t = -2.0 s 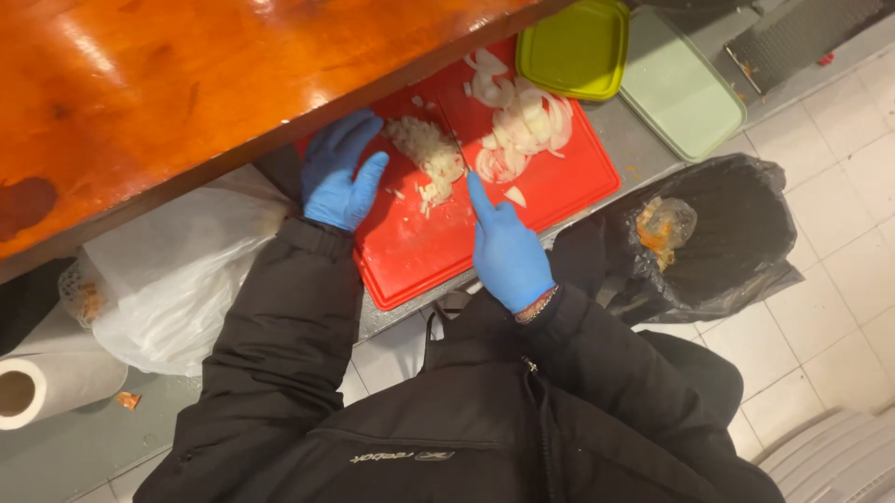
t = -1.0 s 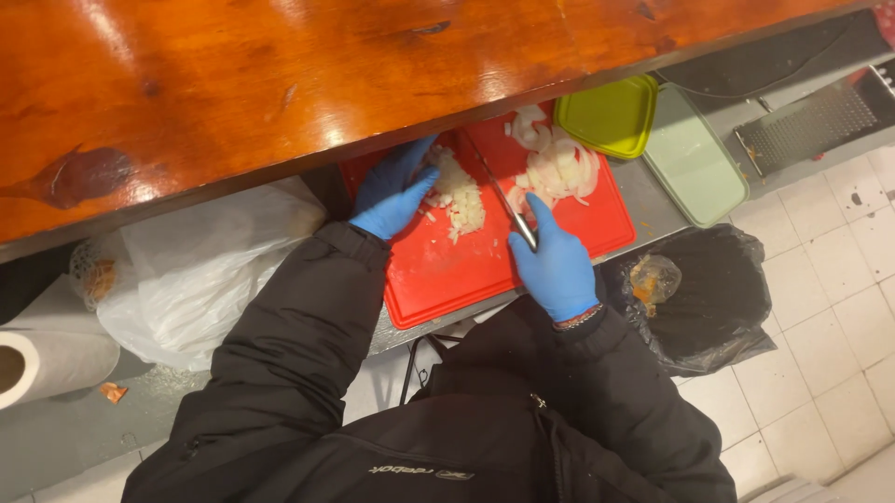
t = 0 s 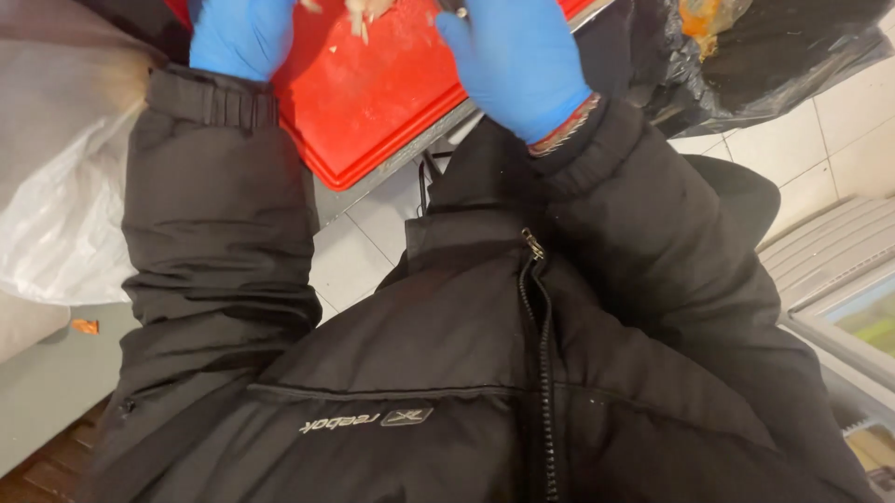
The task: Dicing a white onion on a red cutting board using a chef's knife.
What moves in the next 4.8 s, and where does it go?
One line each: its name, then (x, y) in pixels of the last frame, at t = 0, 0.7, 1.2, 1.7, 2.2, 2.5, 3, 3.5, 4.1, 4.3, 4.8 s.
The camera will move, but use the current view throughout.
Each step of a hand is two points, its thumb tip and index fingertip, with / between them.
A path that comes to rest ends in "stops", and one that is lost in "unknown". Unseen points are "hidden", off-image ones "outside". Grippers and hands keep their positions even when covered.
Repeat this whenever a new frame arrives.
chef's knife with black handle: (453, 6) outside outside outside outside (282, 77) (229, 34) (228, 19) (266, 49) (251, 53) (250, 39)
thin curved onion slice: hidden hidden hidden hidden (304, 78) (292, 117) (304, 101) (299, 89) (286, 53) (291, 57) (282, 56)
right hand: (451, 27)/outside outside unknown

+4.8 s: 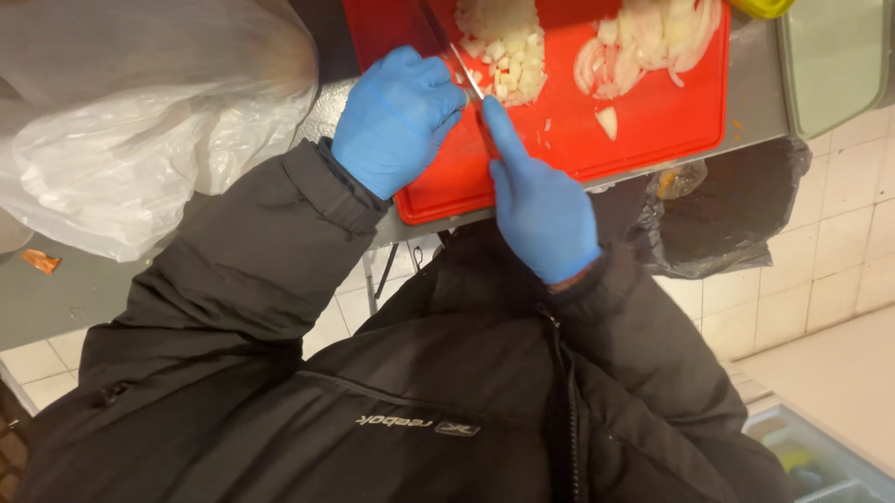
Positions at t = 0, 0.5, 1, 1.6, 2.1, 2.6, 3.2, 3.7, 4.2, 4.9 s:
chef's knife with black handle: (468, 77) (455, 97) (453, 68) (448, 73) (468, 105) (426, 56) (439, 155) (506, 111) (534, 109) (539, 132)
pile of diced onion: (503, 45) (503, 45) (503, 45) (503, 45) (503, 45) (503, 45) (503, 45) (525, 50) (566, 63) (566, 63)
thin curved onion slice: (466, 95) (455, 105) (440, 86) (445, 103) (460, 112) hidden hidden hidden hidden hidden
left hand: (451, 114)/(453, 106) (437, 108)/(444, 100) (433, 106)/(418, 103) (416, 109)/(421, 105) (438, 104)/(439, 101) (443, 95)/(431, 94) (402, 63)/(383, 26) (511, 234)/(542, 143) (516, 230)/(545, 135) (509, 195)/(486, 58)
right hand: (493, 162)/(488, 94) (484, 167)/(483, 98) (481, 154)/(488, 73) (470, 149)/(475, 73) (483, 177)/(488, 96) (457, 157)/(465, 81) (487, 212)/(488, 147) (554, 188)/(536, 137) (554, 206)/(555, 148) (556, 220)/(549, 170)

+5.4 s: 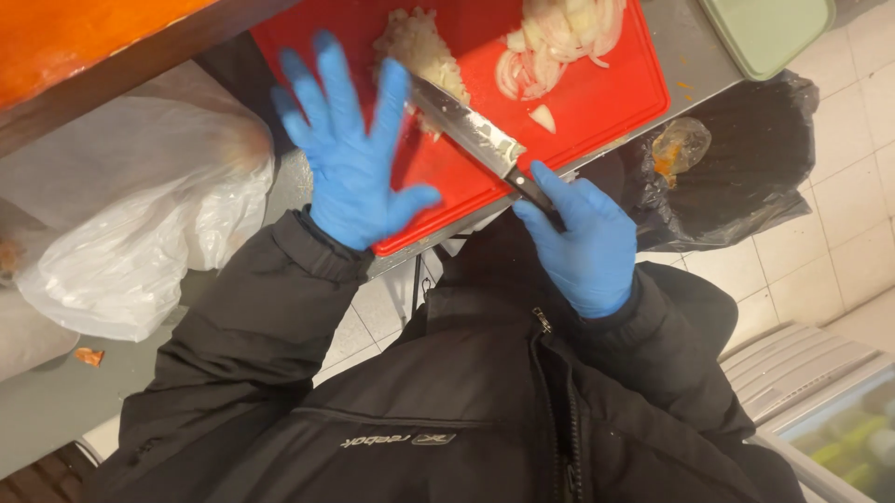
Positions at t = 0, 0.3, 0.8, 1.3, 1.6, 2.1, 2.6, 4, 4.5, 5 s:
chef's knife with black handle: (487, 144) (457, 160) (497, 139) (423, 117) (486, 65) (643, 2) outside outside (617, 37) (421, 123)
pile of diced onion: (420, 59) (420, 59) (420, 59) (399, 64) (364, 51) stops
half-moon onion slice: hidden hidden hidden hidden hidden hidden hidden (447, 103) (355, 130) (356, 119)
left hand: (440, 171)/(366, 65) (477, 248)/(497, 163) (393, 119)/(322, 23) (358, 121)/(299, 31) (339, 100)/(337, 56) (367, 123)/(365, 86) outside (451, 105)/(449, 85) (360, 149)/(331, 105) (373, 132)/(342, 100)
right hand: (517, 209)/(533, 164) (495, 216)/(504, 177) (534, 204)/(540, 181) (468, 163)/(472, 139) (495, 129)/(512, 83) (620, 58)/(643, 19) (642, 22)/outside (631, 12)/outside (606, 121)/(617, 90) (465, 197)/(464, 146)

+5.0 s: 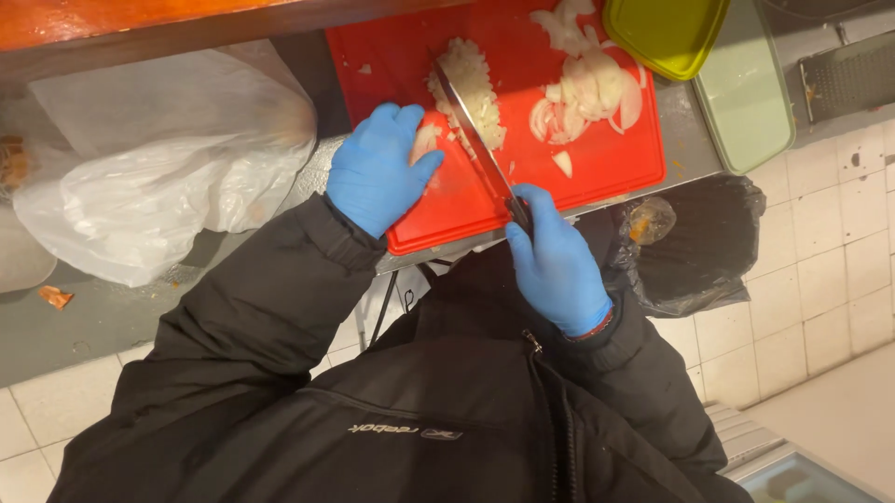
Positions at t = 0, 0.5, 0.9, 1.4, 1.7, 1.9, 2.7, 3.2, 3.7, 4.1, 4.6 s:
chef's knife with black handle: (488, 161) (432, 121) (403, 114) (388, 103) (386, 116) (410, 133) (467, 150) (428, 118) (432, 129) (436, 131) (416, 103)
half-moon onion slice: (425, 144) (424, 158) (415, 166) (409, 159) (407, 171) (417, 169) (435, 150) (426, 149) (429, 157) (436, 154) (422, 153)
left hand: (437, 159)/(418, 124) (417, 148)/(415, 142) (408, 149)/(413, 139) (397, 155)/(402, 150) (398, 150)/(410, 140) (401, 154)/(398, 154) (427, 170)/(428, 137) (416, 168)/(412, 164) (423, 165)/(419, 158) (423, 158)/(420, 157) (418, 150)/(415, 142)
right hand: (513, 232)/(521, 188) (467, 201)/(457, 141) (450, 183)/(434, 131) (435, 175)/(415, 115) (439, 170)/(420, 118) (452, 197)/(426, 136) (492, 229)/(490, 162) (458, 186)/(455, 115) (456, 196)/(451, 130) (451, 210)/(448, 139) (440, 187)/(446, 118)

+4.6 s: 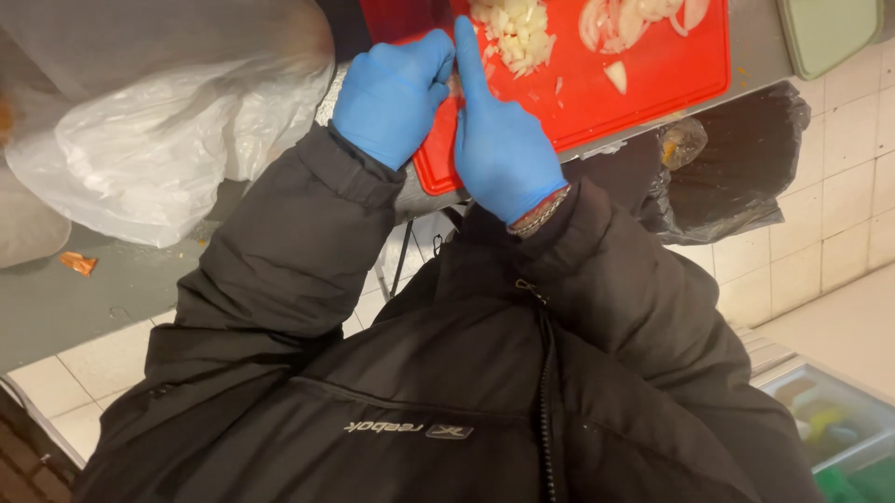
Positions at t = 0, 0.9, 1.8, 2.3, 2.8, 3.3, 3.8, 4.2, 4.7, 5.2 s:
chef's knife with black handle: (449, 17) (471, 75) (573, 70) (583, 137) (585, 133) (575, 138) (604, 127) (565, 98) (509, 66) (466, 15)
thick onion wedge: hidden hidden outside outside outside outside outside (431, 76) (466, 67) (466, 61)
left hand: (450, 81)/(446, 69) (391, 51)/(386, 10) (504, 173)/(524, 72) (542, 205)/(539, 59) outside outside outside (436, 104)/(418, 56) (473, 92)/(451, 47) (460, 87)/(452, 62)
right hand: (476, 128)/(487, 37) (490, 161)/(494, 91) (595, 150)/(603, 68) (586, 205)/(610, 158) (592, 199)/(610, 177) (578, 202)/(596, 172) (607, 197)/(625, 169) (581, 180)/(600, 130) (530, 154)/(542, 84) (503, 112)/(503, 28)

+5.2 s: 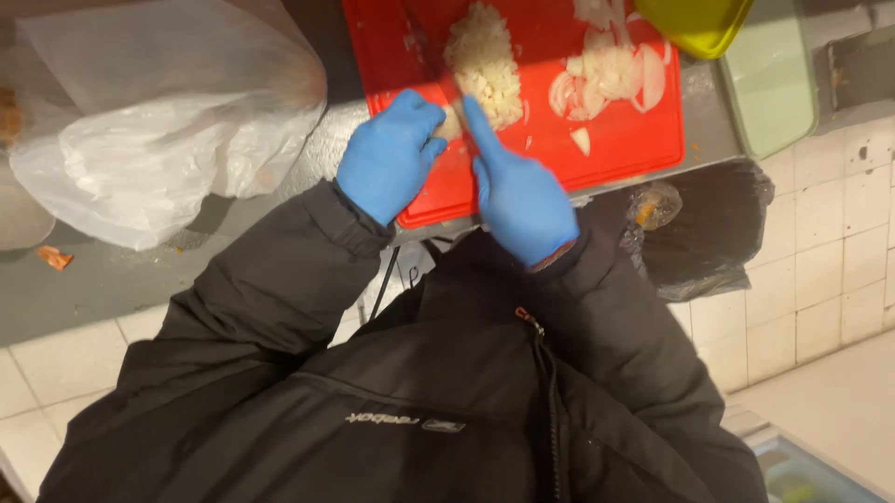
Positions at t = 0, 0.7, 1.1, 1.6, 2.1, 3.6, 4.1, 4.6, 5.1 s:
chef's knife with black handle: (452, 88) (449, 94) (440, 105) (423, 85) (420, 107) (485, 107) (469, 83) (456, 96) (478, 117)
pile of diced onion: (485, 64) (485, 64) (485, 64) (485, 64) (485, 64) (485, 64) (485, 64) (485, 64) (506, 96)
thick onion wedge: (449, 123) (448, 130) (448, 140) (439, 139) (429, 146) (445, 116) (448, 111) (447, 110) hidden
left hand: (444, 143)/(438, 123) (436, 136)/(437, 130) (436, 140)/(432, 138) (431, 137)/(431, 136) (424, 139)/(425, 134) (444, 144)/(438, 90) (442, 134)/(435, 100) (445, 120)/(435, 106) (393, 94)/(409, 40)
right hand: (480, 166)/(481, 100) (476, 181)/(476, 115) (481, 180)/(464, 120) (460, 160)/(453, 90) (462, 175)/(447, 108) (504, 193)/(509, 122) (482, 165)/(489, 90) (469, 172)/(474, 99) (495, 191)/(505, 125)

